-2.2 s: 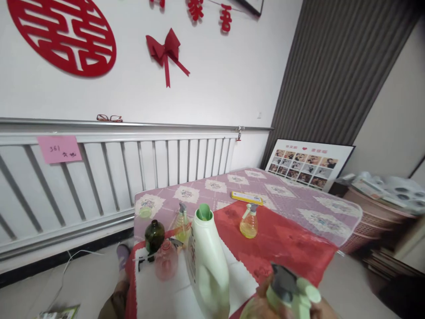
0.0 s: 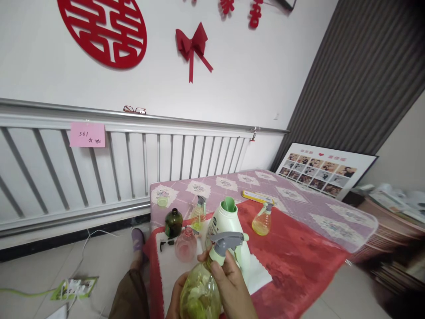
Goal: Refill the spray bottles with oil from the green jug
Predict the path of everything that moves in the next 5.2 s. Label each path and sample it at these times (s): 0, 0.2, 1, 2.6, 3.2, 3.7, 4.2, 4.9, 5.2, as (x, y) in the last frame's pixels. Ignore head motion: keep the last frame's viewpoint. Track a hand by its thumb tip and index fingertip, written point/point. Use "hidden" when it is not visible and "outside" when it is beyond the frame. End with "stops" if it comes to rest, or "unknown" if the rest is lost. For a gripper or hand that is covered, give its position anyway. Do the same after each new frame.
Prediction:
clear yellow spray bottle body: (200, 296) (201, 293) (176, 247) (205, 203) (208, 202) (205, 200) (208, 199) (212, 197) (212, 196)
grey and green spray head with tube: (226, 244) (225, 245) (317, 246) (276, 262) (273, 260) stops
right hand: (212, 258)/(205, 248) (214, 258)/(207, 244) (310, 238)/(294, 232) (264, 254)/(256, 252) (262, 252)/(254, 250) stops

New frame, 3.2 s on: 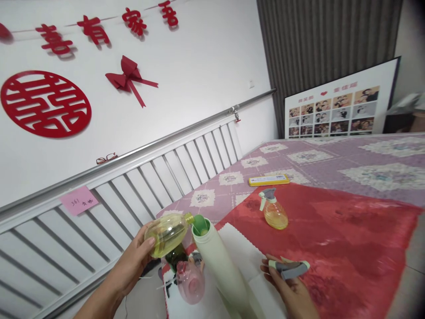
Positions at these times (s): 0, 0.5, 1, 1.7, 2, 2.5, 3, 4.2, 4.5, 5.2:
clear yellow spray bottle body: (167, 234) (167, 231) (168, 229) (167, 226) stops
left hand: (156, 232)/(162, 219) (156, 228)/(159, 216) (159, 226)/(160, 216) (161, 223)/(160, 213) (161, 222)/(160, 212) (161, 223)/(160, 211) stops

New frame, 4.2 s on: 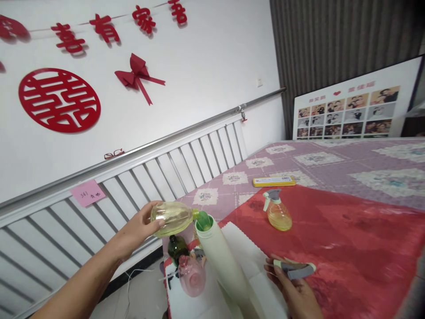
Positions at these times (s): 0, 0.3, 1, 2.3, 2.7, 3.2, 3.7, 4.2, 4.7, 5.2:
clear yellow spray bottle body: (173, 218) (173, 218) (172, 218) (173, 218) (173, 217) (173, 216) (174, 215) (174, 214) (177, 210) (181, 203)
left hand: (168, 216)/(166, 205) (168, 214)/(166, 204) (167, 215)/(165, 203) (168, 215)/(166, 201) (168, 214)/(165, 200) (167, 213)/(165, 199) (169, 212)/(166, 198) (168, 213)/(166, 196) (171, 210)/(170, 190) (181, 205)/(180, 183)

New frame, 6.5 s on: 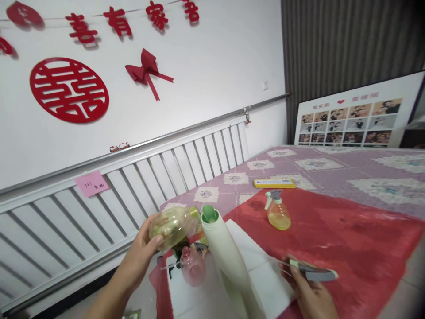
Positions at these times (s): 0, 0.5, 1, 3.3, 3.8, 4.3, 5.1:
clear yellow spray bottle body: (173, 228) (188, 286) (190, 310) outside outside outside outside
grey and green spray head with tube: (314, 273) (310, 273) (301, 272) (202, 305) (208, 302) (213, 299) (209, 295)
left hand: (164, 229)/(163, 213) (168, 292)/(176, 274) (168, 313)/(181, 292) unknown

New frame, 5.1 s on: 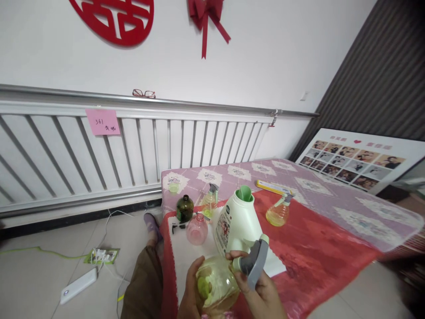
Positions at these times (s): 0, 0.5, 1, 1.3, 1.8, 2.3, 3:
clear yellow spray bottle body: (217, 283) (219, 293) (217, 287) (215, 285) (209, 291) (217, 288) (208, 280)
grey and green spray head with tube: (253, 261) (249, 259) (250, 256) (247, 260) (234, 267) (243, 256) (243, 252)
left hand: (221, 318)/(204, 257) outside/(208, 263) (219, 315)/(207, 259) (193, 277)/(196, 254) (196, 268)/(215, 265) (209, 280)/(222, 264) (212, 300)/(188, 257)
right hand: (235, 267)/(230, 259) (238, 269)/(229, 257) (233, 264)/(224, 255) (231, 267)/(222, 257) (219, 277)/(212, 261) (230, 264)/(222, 254) (223, 259)/(219, 252)

